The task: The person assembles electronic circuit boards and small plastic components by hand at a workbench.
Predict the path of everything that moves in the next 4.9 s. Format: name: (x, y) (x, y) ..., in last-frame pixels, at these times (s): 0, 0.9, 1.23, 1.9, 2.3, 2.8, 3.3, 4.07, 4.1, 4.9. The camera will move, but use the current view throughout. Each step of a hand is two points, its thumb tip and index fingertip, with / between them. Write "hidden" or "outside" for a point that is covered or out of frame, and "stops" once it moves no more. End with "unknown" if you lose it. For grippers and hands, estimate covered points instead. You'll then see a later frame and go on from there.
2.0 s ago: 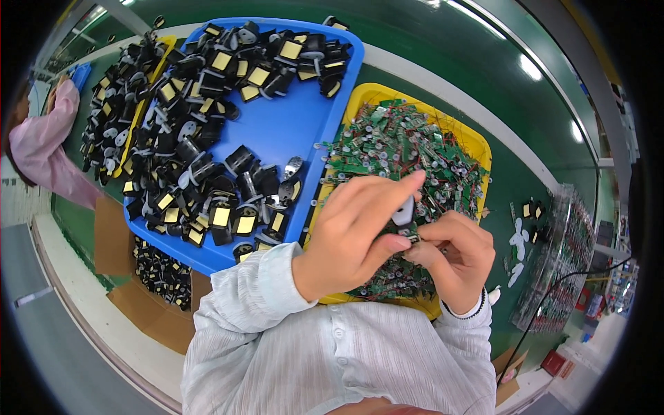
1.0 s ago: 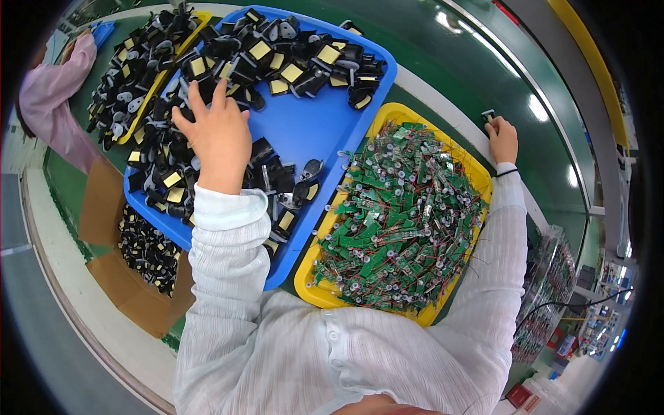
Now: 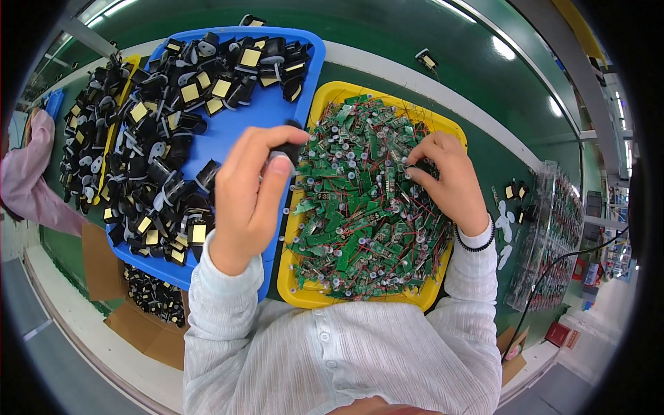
black plastic housing with grey cap: (287, 147) (378, 187) (380, 185) (380, 186) (377, 199) (371, 189) (364, 206) (367, 226) stops
green circuit board with wires: (407, 170) (382, 212) (382, 216) (383, 216) (383, 215) (383, 214) (383, 214) (386, 224) (386, 224) (376, 234)
left hand: (282, 157)/(291, 136) (370, 222)/(371, 194) (370, 221)/(373, 192) (370, 228)/(373, 199) (369, 238)/(378, 215) (372, 220)/(369, 190) (367, 213)/(361, 186) (366, 217)/(359, 202) (366, 218)/(359, 201) (376, 239)/(363, 199)
right hand: (415, 170)/(419, 158) (386, 218)/(385, 213) (380, 222)/(382, 218) (381, 222)/(380, 220) (384, 227)/(378, 231) (390, 216)/(379, 206) (387, 233)/(384, 219) (394, 228)/(394, 213) (394, 227)/(395, 213) (379, 239)/(384, 241)

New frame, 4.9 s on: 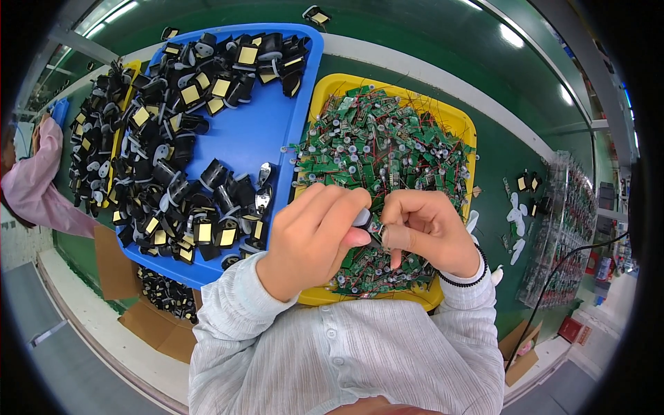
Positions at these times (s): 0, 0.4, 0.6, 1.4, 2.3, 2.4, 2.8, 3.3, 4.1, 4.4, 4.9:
black plastic housing with grey cap: (366, 222) (369, 227) (369, 227) (373, 227) (375, 204) (369, 208) (372, 213) (337, 242) (461, 64) (445, 60) (445, 60)
green circuit board with wires: (379, 231) (378, 234) (375, 231) (372, 229) (370, 221) (372, 225) (377, 228) (383, 243) hidden hidden hidden
black plastic housing with grey cap: hidden hidden hidden hidden hidden hidden hidden hidden (217, 159) (258, 144) (304, 168)
left hand: (378, 237)/(364, 195) (378, 242)/(365, 196) (379, 240)/(361, 195) (374, 237)/(361, 201) (359, 218)/(386, 172) (353, 220)/(380, 173) (374, 234)/(389, 168) (375, 256)/(393, 198) (220, 169)/(201, 158) (282, 156)/(255, 131) (328, 187)/(297, 164)
right hand: (382, 236)/(388, 238) (384, 240)/(391, 241) (384, 238)/(390, 241) (385, 241)/(385, 238) (377, 229)/(387, 225) (380, 236)/(391, 228) (382, 238)/(393, 230) (381, 256)/(388, 238) (464, 70)/(470, 65) (463, 134)/(462, 117) (375, 244)/(382, 221)

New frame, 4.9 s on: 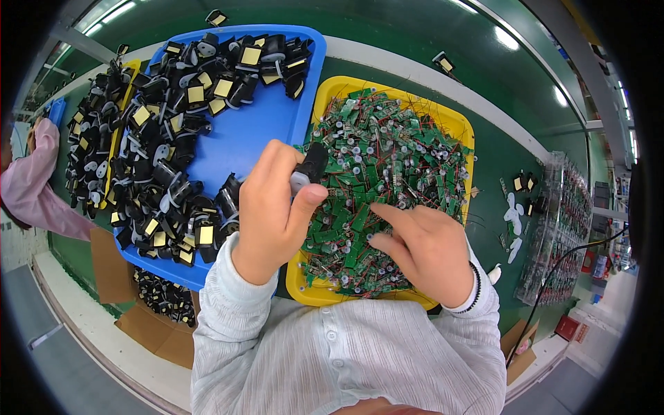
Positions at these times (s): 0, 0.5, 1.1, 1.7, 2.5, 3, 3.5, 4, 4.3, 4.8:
black plastic housing with grey cap: (310, 168) (317, 170) (341, 167) (381, 184) (379, 190) (387, 187) (377, 190) (372, 221) stops
green circuit board with wires: hidden (391, 208) (385, 177) (382, 214) (382, 210) (382, 208) (375, 213) (390, 211) (390, 212) (383, 220)
left hand: (335, 186)/(302, 164) (338, 188)/(314, 165) (345, 194)/(333, 168) (376, 226)/(369, 194) (374, 248)/(385, 222) (366, 217)/(373, 189) (362, 212)/(359, 189) (367, 221)/(359, 191) (368, 222)/(361, 194) (378, 230)/(362, 194)
right hand: (378, 243)/(385, 221) (402, 212)/(407, 199) (390, 188)/(396, 177) (385, 220)/(386, 220) (388, 233)/(387, 233) (390, 215)/(381, 209) (388, 218)/(385, 202) (399, 226)/(401, 212) (396, 220)/(401, 206) (391, 231)/(397, 214)

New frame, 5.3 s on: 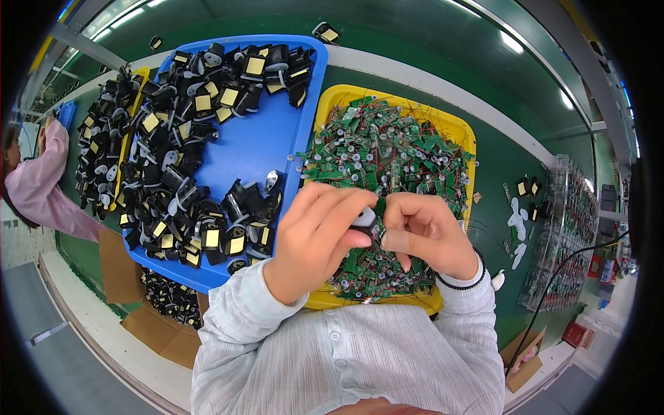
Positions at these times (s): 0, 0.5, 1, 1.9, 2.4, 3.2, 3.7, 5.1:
black plastic housing with grey cap: (366, 222) (363, 210) (356, 222) (459, 122) (448, 67) (414, 59) stops
green circuit board with wires: (380, 231) (370, 232) (372, 244) hidden hidden hidden hidden hidden
black plastic housing with grey cap: hidden hidden hidden hidden hidden (307, 195) (341, 203) (365, 211)
green circuit board with wires: hidden hidden hidden hidden hidden (422, 235) (432, 211) (380, 228)
left hand: (375, 237)/(367, 194) (373, 241)/(371, 161) (377, 255)/(371, 165) (255, 194)/(238, 159) (256, 199)/(249, 173) (309, 177)/(294, 184) (336, 200)/(336, 191) (367, 224)/(359, 199)
right hand: (382, 242)/(390, 240) (368, 248)/(384, 238) (369, 258)/(384, 243) (483, 153)/(490, 149) (454, 68)/(463, 66) (409, 240)/(425, 225) (426, 223)/(430, 204) (395, 226)/(382, 223)

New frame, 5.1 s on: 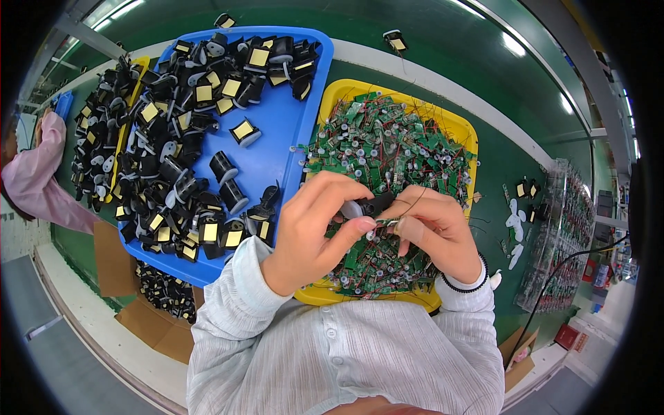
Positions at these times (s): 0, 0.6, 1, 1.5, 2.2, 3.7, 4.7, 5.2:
black plastic housing with grey cap: (369, 206) (381, 203) (383, 196) (379, 196) (393, 204) (370, 227) (367, 220) (373, 223)
green circuit board with wires: (384, 224) (385, 221) (387, 224) (382, 227) (388, 235) (398, 230) (389, 227) (389, 232)
left hand: (371, 220)/(364, 195) (381, 234)/(371, 206) (380, 236)/(374, 209) (371, 235)/(375, 210) (377, 240)/(380, 216) (371, 231)/(379, 193) (378, 230)/(375, 188) (383, 240)/(384, 187)
right hand: (398, 222)/(385, 220) (389, 221)/(386, 213) (387, 226)/(396, 215) (382, 227)/(391, 220) (382, 232)/(390, 223) (403, 243)/(402, 223) (395, 237)/(399, 220) (394, 240)/(396, 236)

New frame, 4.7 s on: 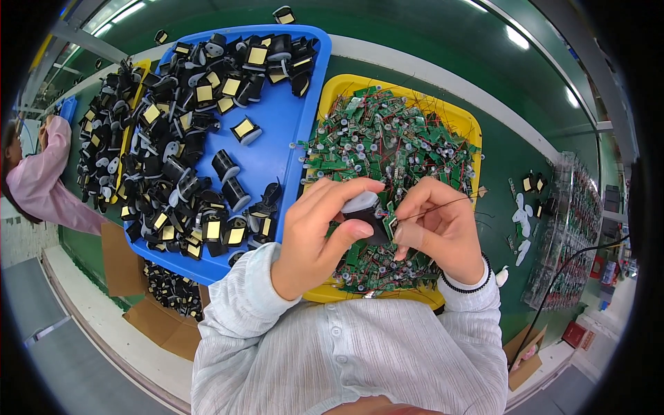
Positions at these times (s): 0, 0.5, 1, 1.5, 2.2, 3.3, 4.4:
black plastic housing with grey cap: (366, 216) (373, 218) (366, 207) (371, 204) (359, 203) (436, 53) (436, 53)
green circuit board with wires: (389, 223) (389, 228) (381, 223) (369, 221) (377, 220) hidden hidden
black plastic housing with grey cap: hidden hidden hidden hidden hidden (275, 135) (371, 197)
left hand: (377, 226)/(374, 183) (383, 236)/(383, 182) (380, 230)/(388, 173) (356, 223)/(392, 182) (370, 224)/(373, 173) (279, 144)/(278, 133) (367, 232)/(362, 195)
right hand: (395, 233)/(399, 215) (395, 236)/(396, 232) (386, 229)/(390, 225) (379, 230)/(386, 220) (382, 230)/(380, 215) (513, 129)/(509, 104) (410, 247)/(416, 228)

